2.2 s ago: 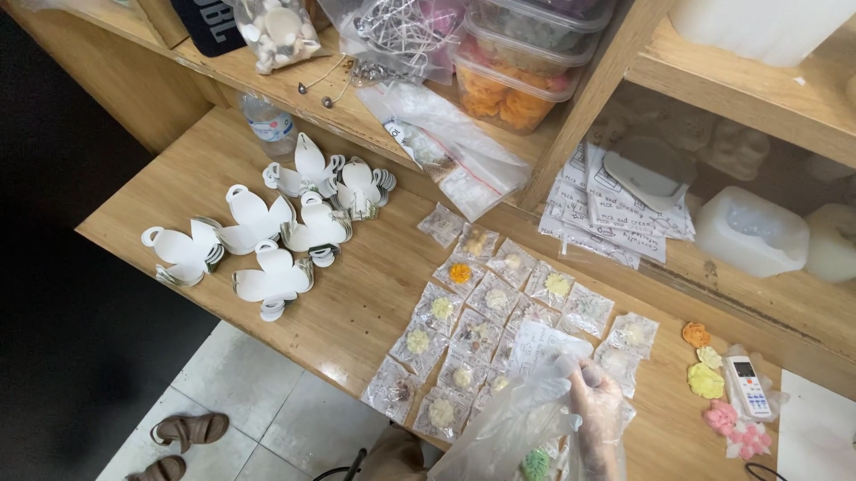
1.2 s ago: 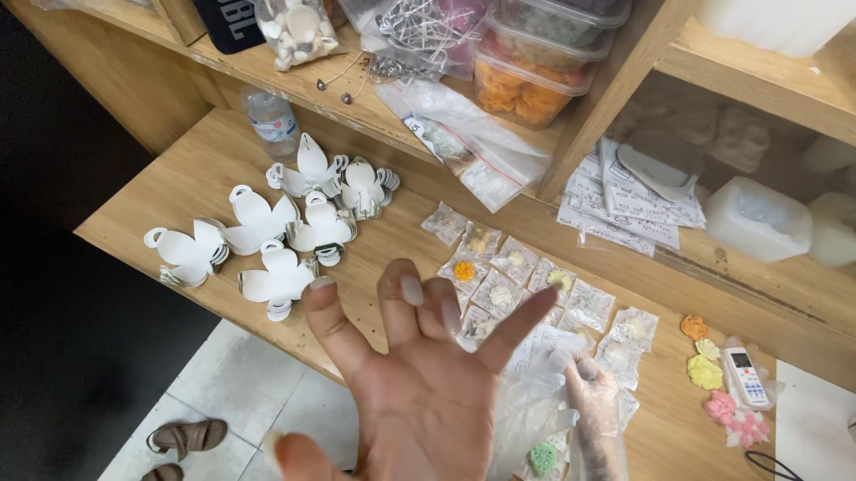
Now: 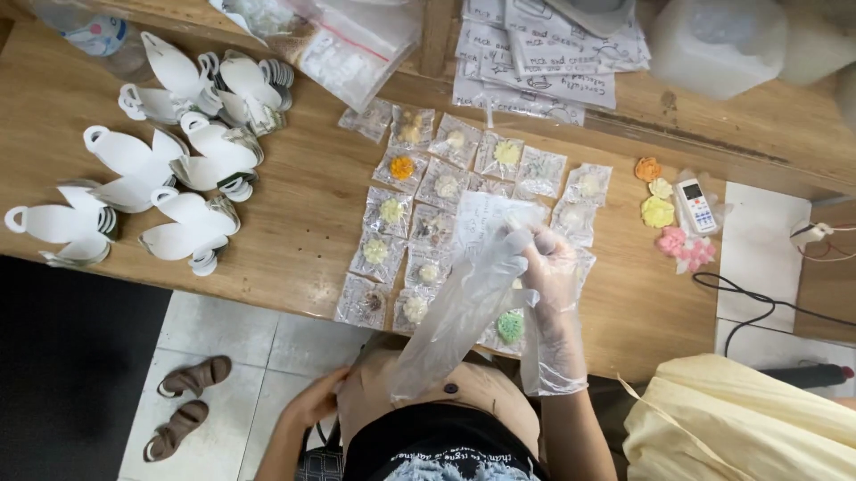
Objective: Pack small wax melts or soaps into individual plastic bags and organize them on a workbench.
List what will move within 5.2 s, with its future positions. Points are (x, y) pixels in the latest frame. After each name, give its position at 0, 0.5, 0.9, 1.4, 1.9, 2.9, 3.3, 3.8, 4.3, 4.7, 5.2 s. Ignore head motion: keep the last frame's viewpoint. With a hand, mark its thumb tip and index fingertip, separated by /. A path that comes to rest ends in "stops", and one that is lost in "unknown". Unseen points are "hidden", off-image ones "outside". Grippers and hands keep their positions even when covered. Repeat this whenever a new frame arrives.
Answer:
printed clear plastic bag: (495, 224) (508, 212) (517, 216) (521, 226) (530, 209) (407, 310) (455, 266) (439, 235) (454, 252) (475, 249) (465, 253)
left hand: (343, 364)/(356, 372) (288, 304)/(329, 268) (350, 324)/(359, 338) (398, 327)/(411, 307) (383, 248)/(418, 225) (300, 187)/(329, 149) (411, 273)/(418, 253) (426, 244)/(435, 237) (438, 255)/(443, 241) (431, 336)/(406, 289) unknown
right hand: (514, 231)/(506, 231) (531, 221)/(523, 227) (539, 228)/(528, 239) (542, 236)/(534, 247) (529, 232)/(524, 224) (417, 313)/(416, 310) (475, 272)/(483, 234) (456, 265)/(472, 236) (476, 252)/(482, 242) (530, 238)/(527, 238) (517, 244)/(519, 244)

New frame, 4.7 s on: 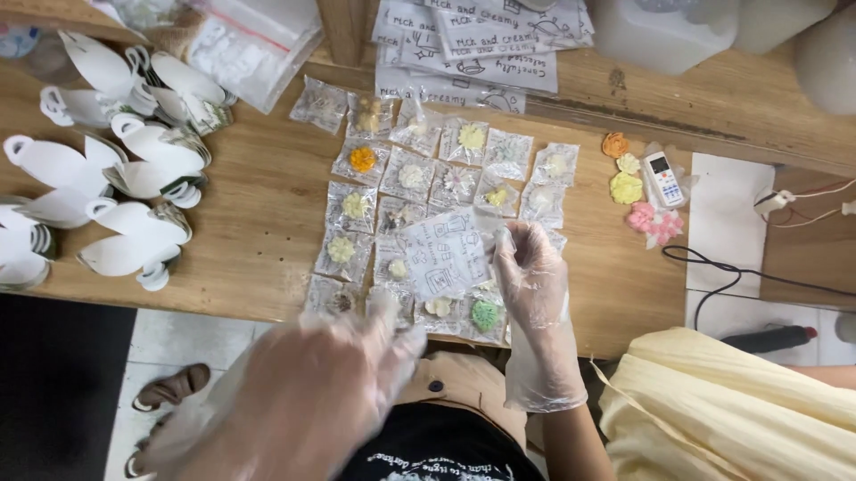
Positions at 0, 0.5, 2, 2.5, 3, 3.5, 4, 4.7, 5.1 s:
printed clear plastic bag: (445, 254) (437, 258) (450, 264) (469, 256) (409, 225) (371, 197) (369, 221) (388, 223) (391, 225)
right hand: (501, 238)/(499, 238) (489, 246)/(491, 245) (516, 271)/(507, 233) (530, 265)/(523, 240) (459, 249)/(457, 224) (423, 220)/(426, 202) (365, 248)/(362, 239) (399, 243)/(401, 234) (422, 233)/(428, 227)

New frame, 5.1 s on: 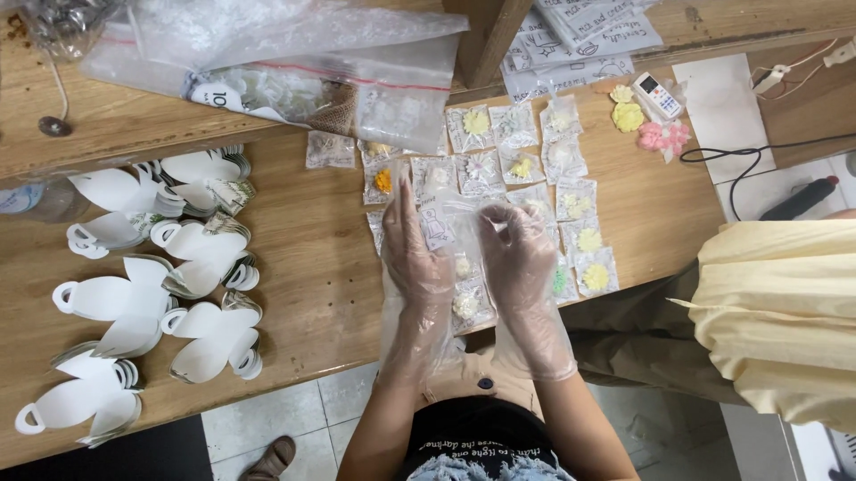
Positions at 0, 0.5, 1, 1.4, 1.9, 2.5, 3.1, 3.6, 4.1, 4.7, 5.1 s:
printed clear plastic bag: (452, 224) (501, 221) (526, 229) (540, 221) (536, 225) (530, 215) (479, 217) (472, 225) (451, 220) (453, 232) (447, 235)
pale yellow wax flower: (622, 94) (622, 94) (622, 94) (622, 94) (622, 94) (622, 94) hidden hidden (571, 250) (478, 232) (462, 244)
left hand: (430, 229)/(400, 181) (504, 251)/(438, 185) (497, 209)/(500, 198) (510, 211)/(522, 208) (507, 212)/(510, 215) (483, 202)/(486, 197) (459, 207)/(462, 213) (450, 223)/(448, 221) (414, 229)/(412, 222) (405, 235)/(407, 213) (390, 224)/(403, 190)
right hand: (483, 221)/(490, 212) (524, 215)/(530, 206) (543, 234)/(545, 200) (562, 227)/(564, 210) (564, 221)/(565, 214) (570, 222)/(563, 186) (591, 112)/(601, 93) (600, 97)/(607, 80) (582, 260)/(562, 235) (494, 251)/(488, 222) (482, 265)/(475, 245)

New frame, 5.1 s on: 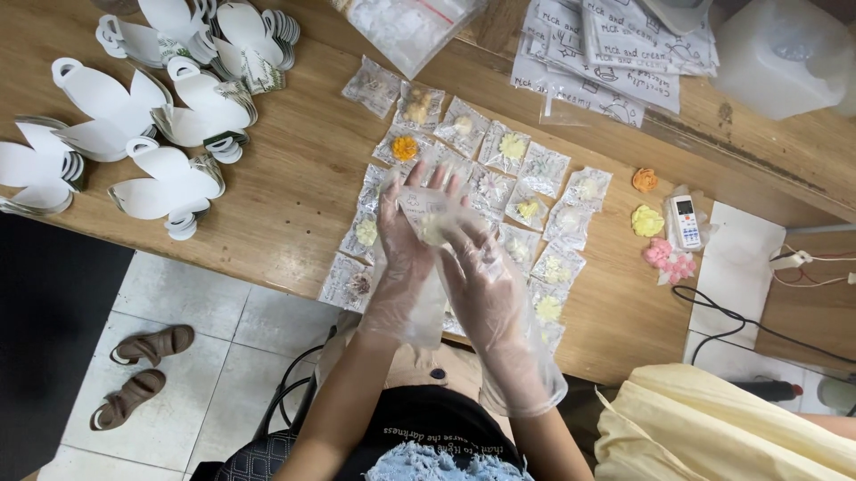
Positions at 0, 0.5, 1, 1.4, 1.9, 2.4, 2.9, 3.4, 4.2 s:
printed clear plastic bag: (431, 216) (431, 217) (429, 237) (502, 252) (517, 270) (504, 279) (501, 279) (492, 281) (442, 250)
pale yellow wax flower: (435, 227) (429, 210) (436, 226) (511, 240) hidden hidden hidden hidden hidden
left hand: (391, 181)/(423, 162) (393, 182)/(433, 154) (390, 190)/(445, 165) (431, 244)/(457, 194) (515, 281)/(514, 229) (478, 261)/(498, 224) (475, 248)/(481, 230) (469, 257)/(469, 251) (416, 242)/(406, 208)
right hand: (440, 255)/(442, 232) (439, 263)/(445, 243) (478, 268)/(483, 235) (533, 250)/(552, 245) (566, 257)/(565, 246) (546, 250)/(544, 233) (548, 258)/(543, 250) (541, 272)/(536, 258) (469, 251)/(481, 243)

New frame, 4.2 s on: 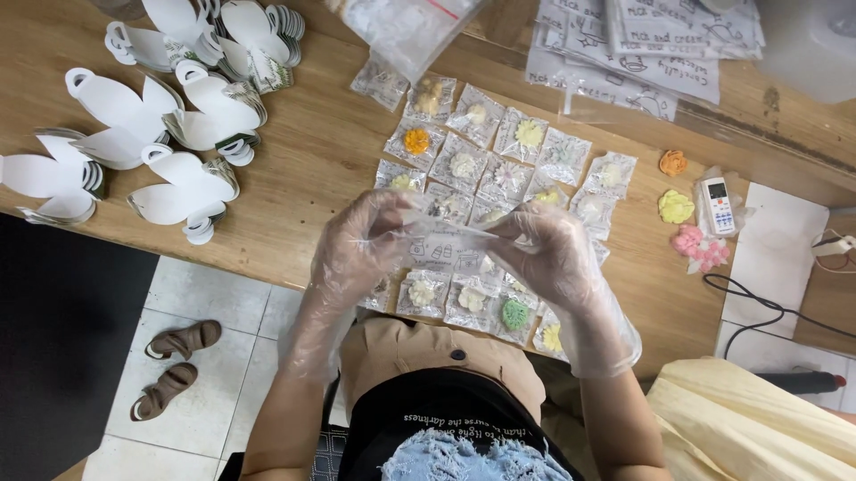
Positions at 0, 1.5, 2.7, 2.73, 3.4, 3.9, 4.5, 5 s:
printed clear plastic bag: (448, 243) (372, 191) (363, 121) stops
pale yellow wax flower: hidden (378, 190) (363, 122) stops
left hand: (420, 236)/(408, 201) (370, 199)/(382, 185) (350, 116)/(347, 136) (351, 111)/(349, 132) (345, 115)/(336, 102) (451, 252)/(443, 239) (541, 236)/(519, 199) (741, 63)/outside
right hand: (475, 244)/(488, 236) (383, 164)/(389, 172) (441, 205)/(449, 194) (450, 214)/(459, 205) (524, 254)/(532, 245) (534, 251)/(538, 247) outside outside

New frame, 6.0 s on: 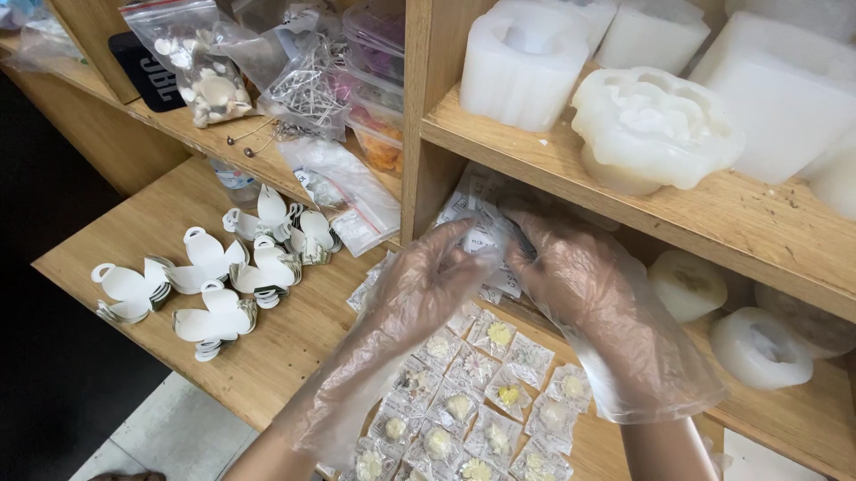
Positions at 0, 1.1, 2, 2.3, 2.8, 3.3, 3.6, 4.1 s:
printed clear plastic bag: (481, 243) (490, 235) (435, 229) (404, 299) (398, 391) (377, 390) (379, 430) (383, 398)
shallow grey dish: (519, 230) (530, 206) (478, 189) (470, 215) (470, 215) (470, 215) (470, 215) hidden
left hand: (488, 262)/(474, 225) (473, 213)/(469, 223) (383, 244)/(397, 253) (328, 306)/(337, 310) (342, 418)/(368, 422) (299, 362)/(361, 373) (372, 431)/(385, 413) (382, 401)/(385, 389)
right hand: (506, 248)/(511, 209) (531, 226)/(513, 174) (530, 198)/(525, 163) (507, 234)/(503, 203) (396, 384)/(396, 334) (419, 383)/(410, 371) (410, 410)/(401, 393) (422, 401)/(423, 379)

